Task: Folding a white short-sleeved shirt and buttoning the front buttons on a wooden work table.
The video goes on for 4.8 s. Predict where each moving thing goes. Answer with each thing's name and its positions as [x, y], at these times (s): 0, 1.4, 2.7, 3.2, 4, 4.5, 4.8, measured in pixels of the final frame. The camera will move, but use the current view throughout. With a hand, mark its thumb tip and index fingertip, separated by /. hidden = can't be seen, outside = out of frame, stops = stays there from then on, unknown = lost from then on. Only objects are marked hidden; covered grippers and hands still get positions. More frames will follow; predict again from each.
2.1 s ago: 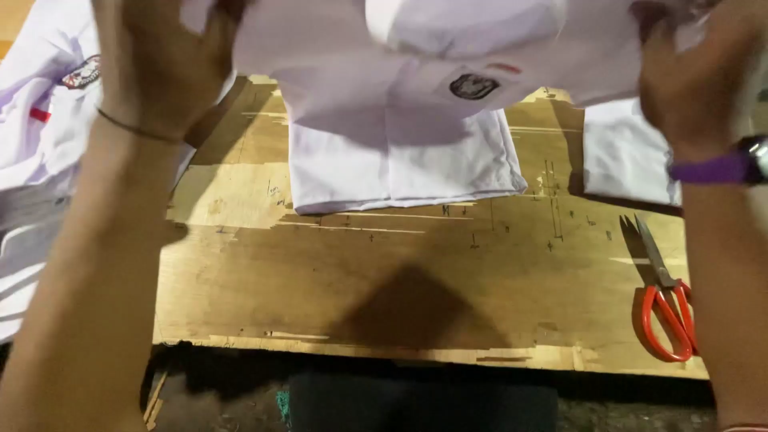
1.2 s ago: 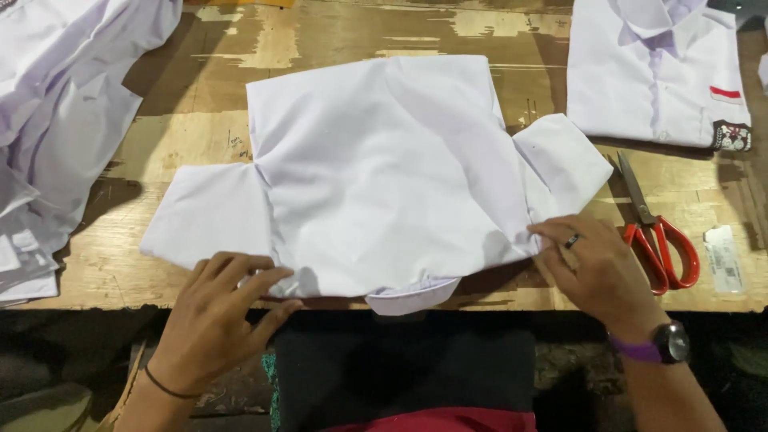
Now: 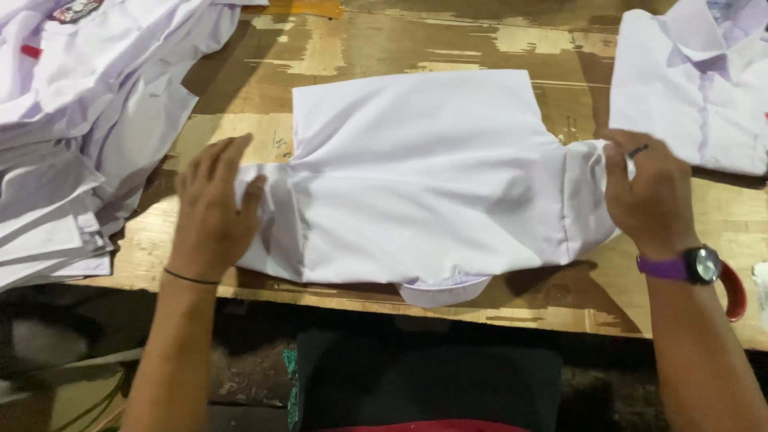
white short-sleeved shirt: [422, 180] [427, 186] [431, 193] [434, 193] [420, 195] [415, 190] [413, 197]
left hand: [261, 182]/[251, 139] [434, 342]/[441, 323] [404, 303]/[407, 351] [393, 291]/[387, 345] [410, 321]/[401, 370] [415, 319]/[406, 358] [435, 334]/[432, 325]
right hand: [613, 149]/[607, 134] [483, 325]/[469, 302] [482, 301]/[495, 339] [479, 307]/[498, 351] [469, 312]/[486, 361] [458, 307]/[465, 366] [456, 317]/[450, 349]

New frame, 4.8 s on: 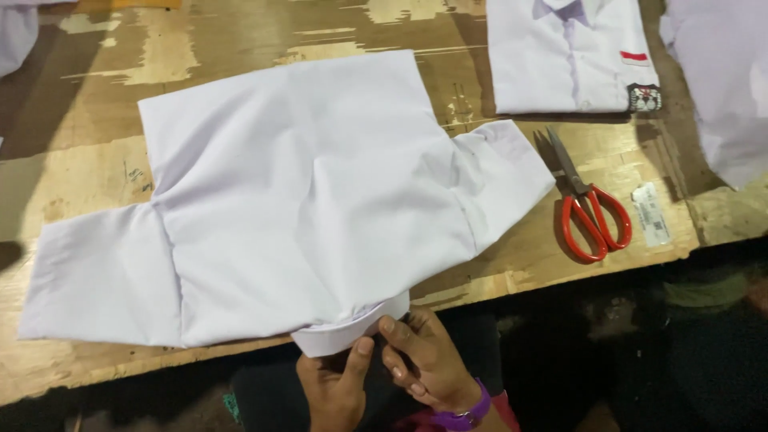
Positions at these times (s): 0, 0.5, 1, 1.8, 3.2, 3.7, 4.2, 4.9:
white short-sleeved shirt: [306, 202] [310, 195] [309, 200] [298, 192] [312, 194] [328, 189] stops
left hand: [367, 337]/[364, 328] [305, 331]/[317, 377] [308, 343]/[315, 377] [332, 375]/[344, 367] [190, 343]/[171, 296] unknown
right hand: [381, 317]/[383, 351] [405, 310]/[426, 371] [405, 309]/[406, 339] [425, 320]/[417, 336] [500, 112]/[507, 114] [493, 138]/[498, 138] [575, 242]/[579, 254] [478, 270]/[470, 255]

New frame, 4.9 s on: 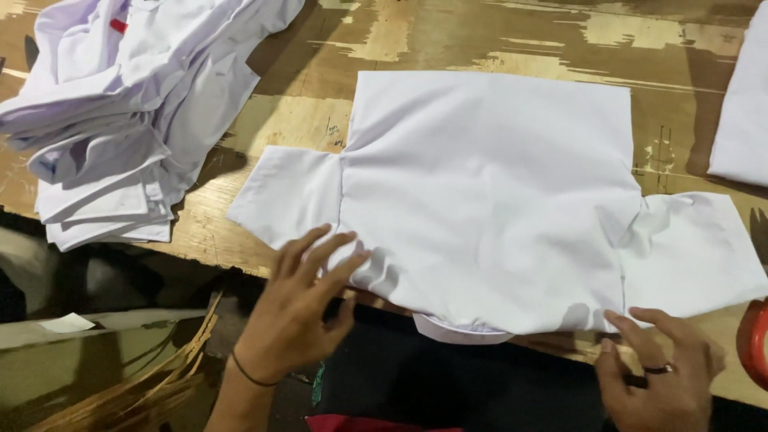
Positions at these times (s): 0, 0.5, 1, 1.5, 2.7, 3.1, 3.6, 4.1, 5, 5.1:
white short-sleeved shirt: [486, 204] [477, 202] [479, 214] [477, 215] [484, 190] [484, 189] [485, 191] [483, 188] [482, 195] [481, 195]
left hand: [348, 299]/[368, 257] [377, 276]/[399, 272] [348, 281]/[368, 278] [408, 311]/[438, 301] [450, 236]/[448, 229] [433, 253]/[457, 231] [433, 249]/[448, 243] [441, 264]/[443, 244] [437, 255]/[441, 234] [440, 268]/[448, 228]
right hand: [615, 339]/[613, 319] [579, 319]/[560, 308] [581, 338]/[571, 319] [559, 347]/[551, 318] [545, 258]/[539, 241] [535, 262]/[533, 230] [542, 266]/[540, 257] [539, 265]/[543, 242] [539, 269]/[544, 240] [541, 277]/[549, 236]

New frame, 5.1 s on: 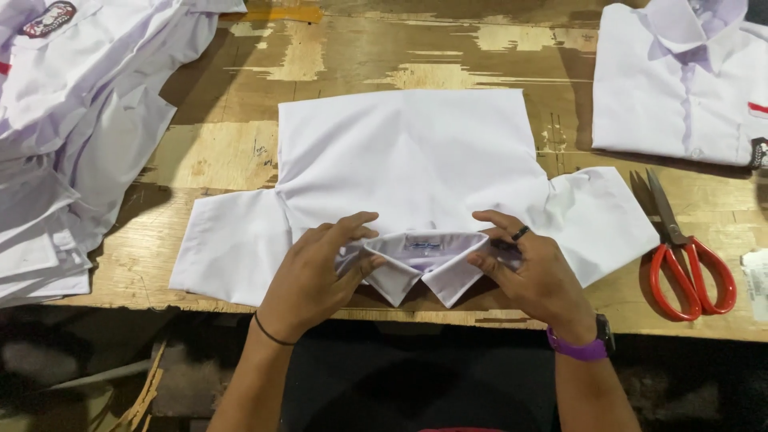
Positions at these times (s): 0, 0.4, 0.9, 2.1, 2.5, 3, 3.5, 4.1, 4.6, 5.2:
left hand: [378, 263]/[379, 224] [388, 255]/[386, 227] [389, 250]/[387, 255] [370, 258]/[381, 267] [367, 270]/[375, 274] [377, 296]/[381, 258] [365, 279]/[379, 252] [362, 279]/[384, 248] [355, 292]/[388, 258] [380, 285]/[394, 264]
right hand: [471, 256]/[473, 217] [455, 249]/[462, 229] [456, 246]/[460, 248] [428, 257]/[420, 247] [434, 261]/[417, 250] [417, 261]/[414, 251] [401, 280]/[396, 266] [392, 282]/[389, 276] [385, 287]/[394, 284] [399, 281]/[420, 307]

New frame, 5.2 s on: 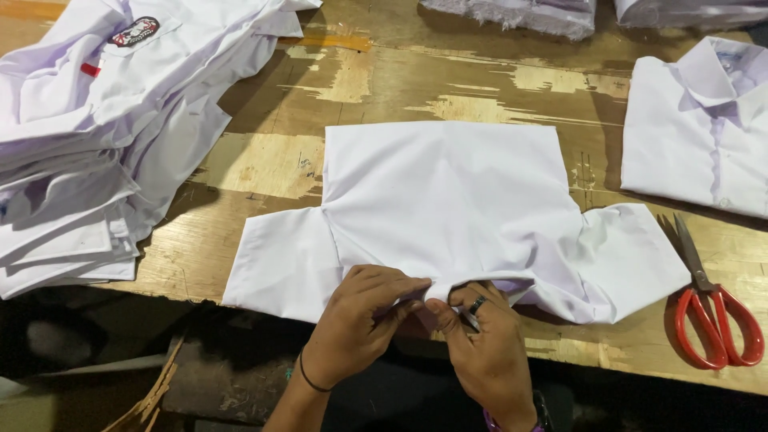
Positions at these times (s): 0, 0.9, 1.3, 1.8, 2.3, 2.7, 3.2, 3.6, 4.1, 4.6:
white short-sleeved shirt: [448, 218] [448, 219] [449, 222] [451, 224] [450, 221] [456, 242] [451, 254] [463, 278] [446, 232] [420, 203]
left hand: [412, 303]/[429, 283] [416, 300]/[426, 273] [436, 295]/[429, 274] [431, 304]/[431, 266] [368, 302]/[385, 288] [329, 311]/[354, 309] [286, 321]/[307, 307] [285, 198]/[301, 185] [347, 117]/[332, 116] [287, 101]/[277, 102]
right hand: [432, 301]/[449, 329] [436, 300]/[449, 330] [510, 313]/[516, 290] [521, 303]/[524, 274] [534, 318]/[531, 279] [572, 344]/[586, 346] [627, 346]/[627, 327] [715, 242]/[708, 224] [591, 132]/[604, 138] [576, 98]/[583, 96]

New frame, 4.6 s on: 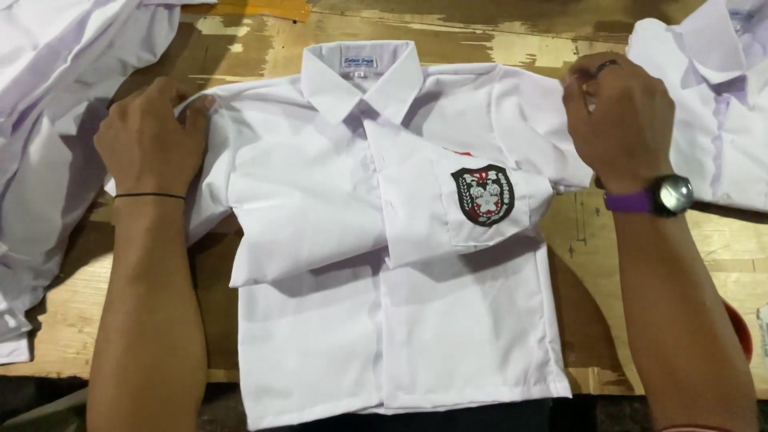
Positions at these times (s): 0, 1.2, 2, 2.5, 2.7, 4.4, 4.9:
white short-sleeved shirt: [386, 222] [387, 280] [400, 274] [401, 270] [403, 265] [394, 271] [398, 257]
left hand: [203, 101]/[189, 103] outside outside outside/[329, 431] outside unknown
right hand: [570, 85]/[577, 81] outside/[483, 420] outside outside outside outside outside

